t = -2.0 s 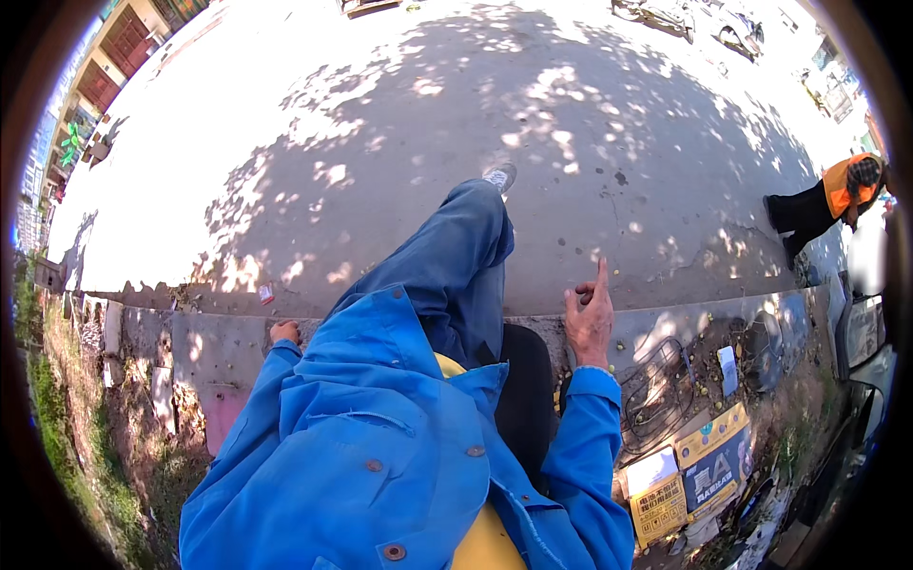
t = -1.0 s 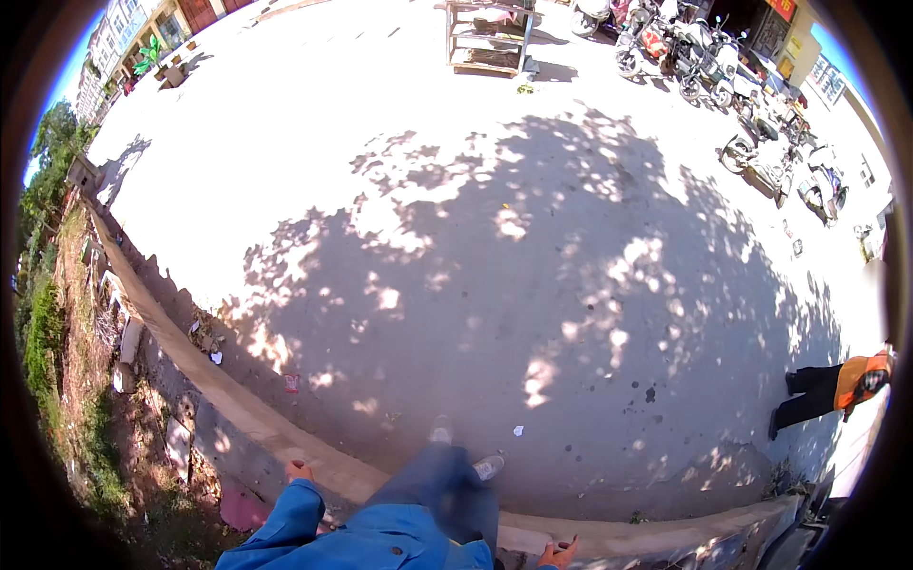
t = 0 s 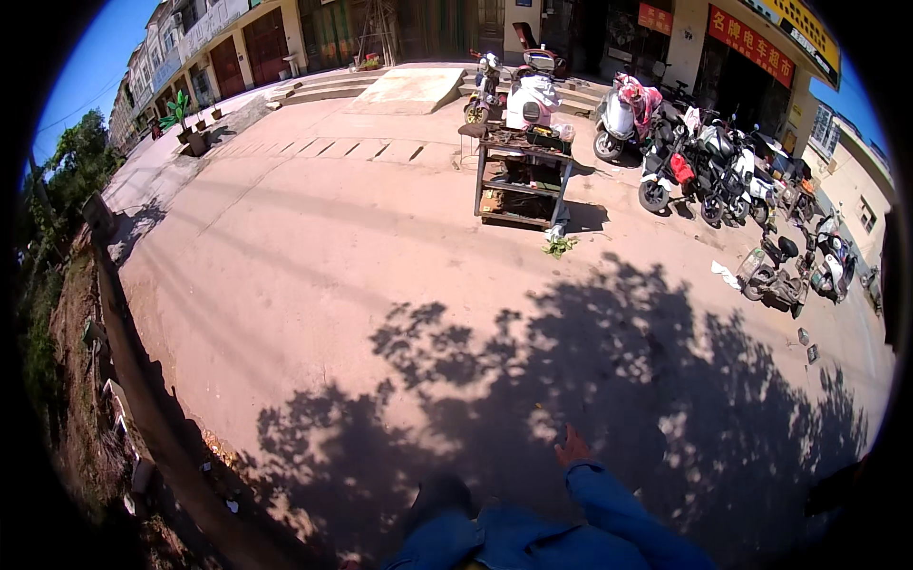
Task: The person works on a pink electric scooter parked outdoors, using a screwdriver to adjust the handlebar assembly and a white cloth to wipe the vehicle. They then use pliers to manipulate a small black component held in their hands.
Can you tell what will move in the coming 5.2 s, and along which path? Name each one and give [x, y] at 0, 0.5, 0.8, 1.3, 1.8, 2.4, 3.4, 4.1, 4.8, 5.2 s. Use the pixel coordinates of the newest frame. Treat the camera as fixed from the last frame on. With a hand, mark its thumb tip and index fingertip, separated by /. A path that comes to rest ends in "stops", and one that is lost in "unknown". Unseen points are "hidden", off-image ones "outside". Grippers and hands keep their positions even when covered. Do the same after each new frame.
left hand: [353, 516]/[344, 516] [335, 402]/[326, 401] [325, 318]/[319, 317] [350, 328]/[347, 334] [345, 236]/[343, 236] [369, 178]/[368, 181] [445, 107]/[444, 109] [499, 85]/[499, 88] [513, 85]/[514, 88] [513, 86]/[514, 89]
right hand: [559, 445]/[570, 425] [529, 395]/[538, 386] [529, 386]/[545, 384] [494, 202]/[501, 190] [496, 231]/[511, 229] [482, 169]/[492, 168] [505, 119]/[514, 118] [520, 82]/[526, 79] [520, 87]/[525, 86] [520, 87]/[525, 88]

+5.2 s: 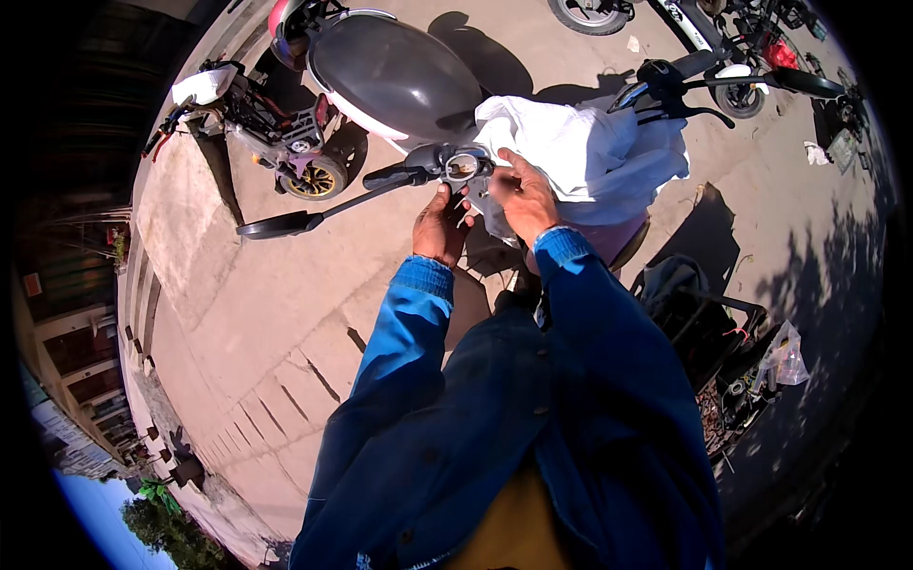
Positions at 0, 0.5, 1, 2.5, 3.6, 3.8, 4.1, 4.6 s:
pink electric scooter: [459, 157] [459, 157] [459, 157] [459, 157] [527, 175] [542, 190] [568, 215] [596, 230]
small metal screwdriver tool: [485, 192] [478, 184] [477, 203] [497, 210] [621, 385] [634, 413] [635, 441] hidden
left hand: [439, 185]/[453, 187] [434, 185]/[446, 184] [432, 186]/[443, 188] [355, 191]/[361, 186] [318, 22]/[322, 22] [339, 29]/[341, 29] [379, 109]/[380, 105] [385, 176]/[388, 169]
right hand: [495, 186]/[499, 155] [486, 194]/[492, 153] [491, 205]/[496, 158] [492, 228]/[493, 201] [640, 375]/[644, 371] [640, 408]/[643, 406] [638, 438]/[643, 438] [667, 413]/[670, 417]

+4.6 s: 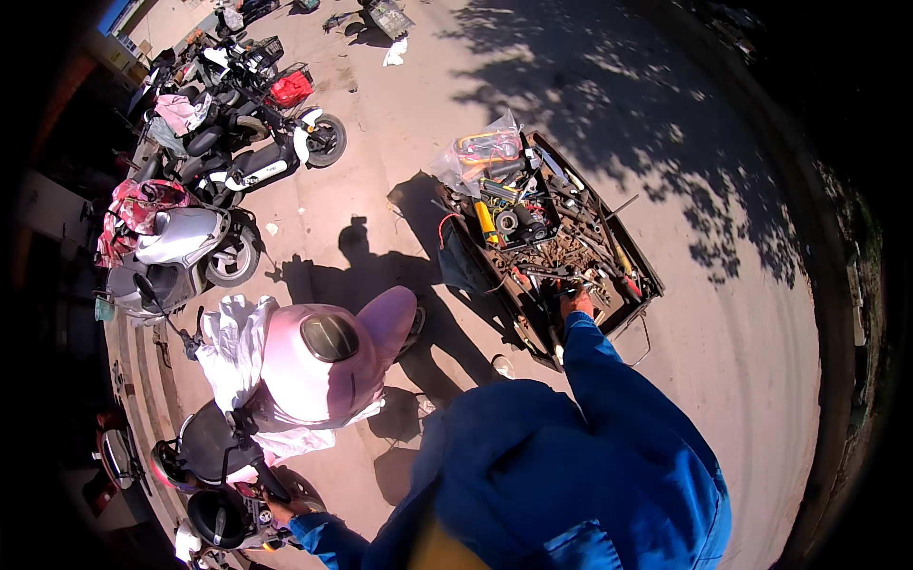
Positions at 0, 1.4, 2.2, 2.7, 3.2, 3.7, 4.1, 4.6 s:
pink electric scooter: [285, 392] [275, 385] [275, 397] [235, 423] [248, 423] [256, 403] [278, 390] [283, 392]
L-shaped hex key: [568, 285] hidden [347, 438] [310, 480] [269, 471] [276, 453] [270, 453] [283, 423]
left hand: [261, 483]/[265, 478] [337, 415]/[348, 413] [324, 444]/[329, 440] [290, 481]/[291, 477] [257, 472]/[258, 467] [262, 454]/[263, 449] [257, 450]/[257, 444] [267, 417]/[269, 410]
right hand: [560, 291]/[572, 283] [391, 389]/[385, 378] [368, 421]/[356, 408] [257, 419]/[243, 396] [240, 391]/[238, 367] [256, 377]/[256, 364] [251, 383]/[247, 362] [253, 426]/[245, 404]

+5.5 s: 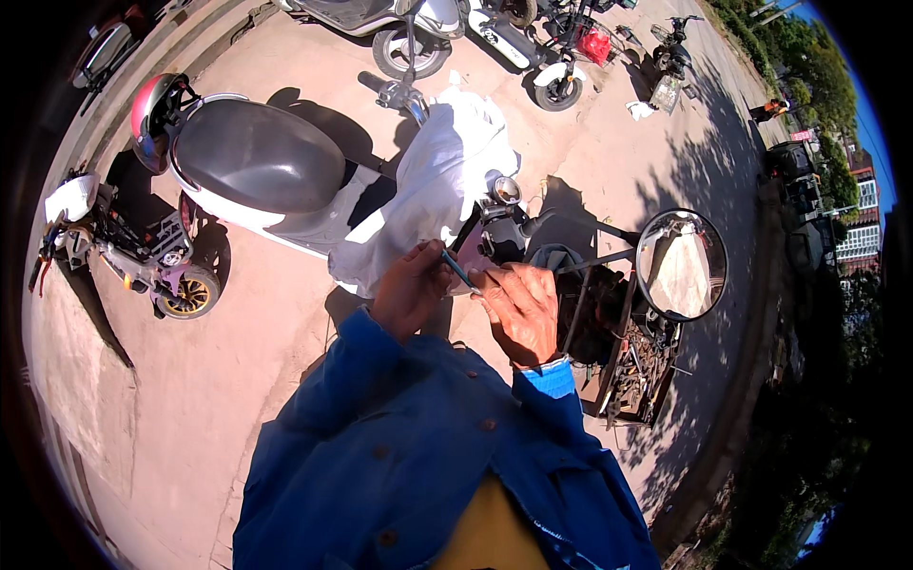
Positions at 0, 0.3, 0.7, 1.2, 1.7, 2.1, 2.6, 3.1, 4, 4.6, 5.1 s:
pink electric scooter: [485, 228] [481, 233] [486, 233] [492, 234] [496, 236] [496, 235] [497, 238] [497, 237] [496, 233] [511, 227] [498, 223]
L-shaped hex key: [458, 269] [475, 289] [462, 228] [474, 229] [480, 228] [482, 226] [471, 249] [478, 270] [463, 223] [472, 214] [452, 216]
left hand: [433, 244]/[441, 248] [464, 299]/[473, 274] [462, 235]/[464, 221] [469, 234]/[471, 223] [481, 233]/[477, 227] [481, 227]/[480, 231] [461, 240]/[468, 249] [471, 246]/[467, 246] [474, 223]/[473, 215] [469, 218]/[469, 210] [462, 214]/[456, 212]
right hand: [481, 300]/[480, 274] [480, 297]/[488, 281] [521, 276]/[536, 253] [523, 280]/[533, 263] [517, 283]/[528, 268] [520, 278]/[534, 263] [513, 286]/[521, 266] [511, 286]/[520, 265] [517, 289]/[530, 267] [510, 296]/[528, 272] [537, 266]/[542, 240]

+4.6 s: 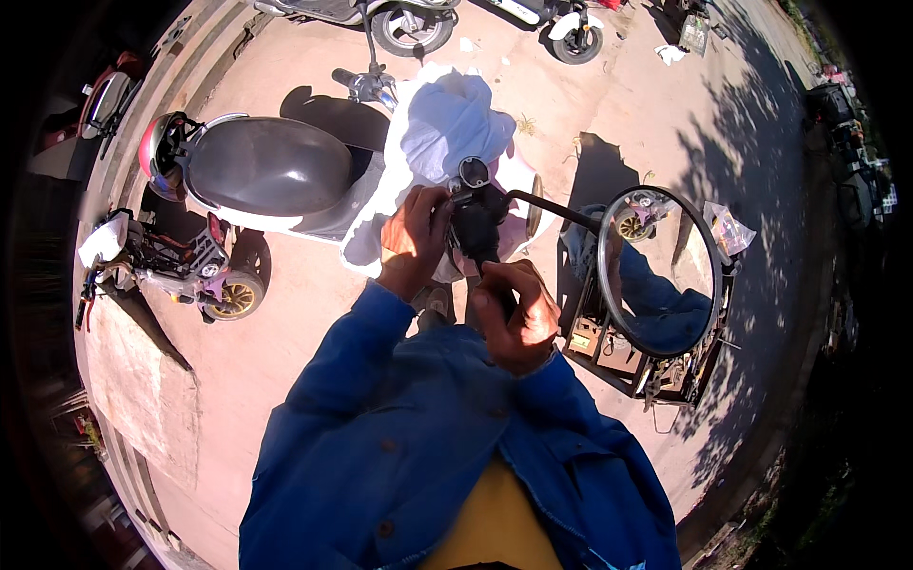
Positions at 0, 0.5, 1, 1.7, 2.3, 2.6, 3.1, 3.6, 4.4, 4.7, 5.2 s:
pink electric scooter: [471, 217] [470, 209] [469, 191] [472, 192] [472, 194] [471, 188] [395, 177] [391, 175] [474, 186] [467, 171] [453, 177]
L-shaped hex key: [448, 199] [423, 207] [389, 187] hidden hidden hidden hidden hidden hidden hidden [447, 283]
left hand: [445, 205]/[445, 196] [433, 203]/[430, 201] [397, 196]/[392, 195] [386, 202]/[376, 194] [374, 210]/[373, 190] [376, 210]/[360, 185] [363, 204]/[351, 177] [322, 173]/[321, 154] [393, 196]/[390, 183] [411, 231]/[402, 219] [473, 314]/[453, 290]
right hand: [480, 293]/[492, 266] [524, 249]/[531, 218] [473, 207]/[453, 198] [467, 224]/[455, 191] [460, 231]/[439, 180] [461, 240]/[453, 191] [483, 258]/[471, 218] [498, 269]/[484, 241] [506, 238]/[491, 219] [461, 173]/[441, 168] [451, 187]/[443, 176]

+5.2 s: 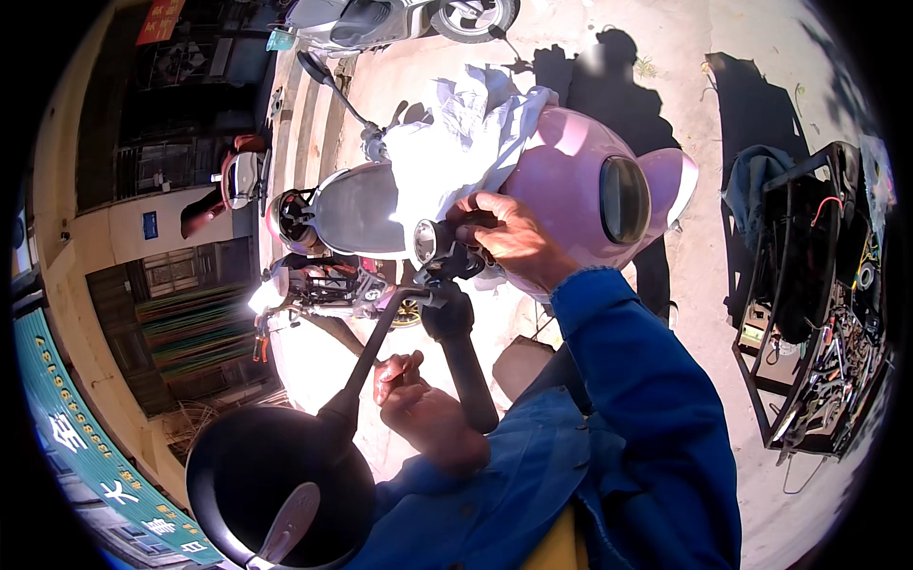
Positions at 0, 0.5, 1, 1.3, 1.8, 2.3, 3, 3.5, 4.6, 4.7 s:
pink electric scooter: [464, 221] [456, 217] [447, 202] [450, 206] [494, 181] [554, 183] [584, 196] [545, 202] [514, 212] [514, 212]
L-shaped hex key: [397, 379] [400, 369] [405, 359] [400, 368] [426, 330] [447, 299] [482, 313] [547, 327] [601, 277] [601, 285]
left hand: [430, 406]/[405, 384] [434, 405]/[406, 384] [449, 384]/[415, 358] [427, 389]/[406, 374] [474, 373]/[447, 356] [454, 296]/[455, 285] [482, 311]/[487, 308] [549, 327]/[552, 326] [606, 277]/[605, 283] [600, 283]/[604, 288]
right hand: [463, 235]/[451, 225] [484, 260]/[468, 246] [484, 255]/[474, 234] [476, 272]/[471, 249] [491, 255]/[490, 239] [520, 221]/[516, 211] [518, 277]/[535, 230] [518, 271]/[543, 195] unknown

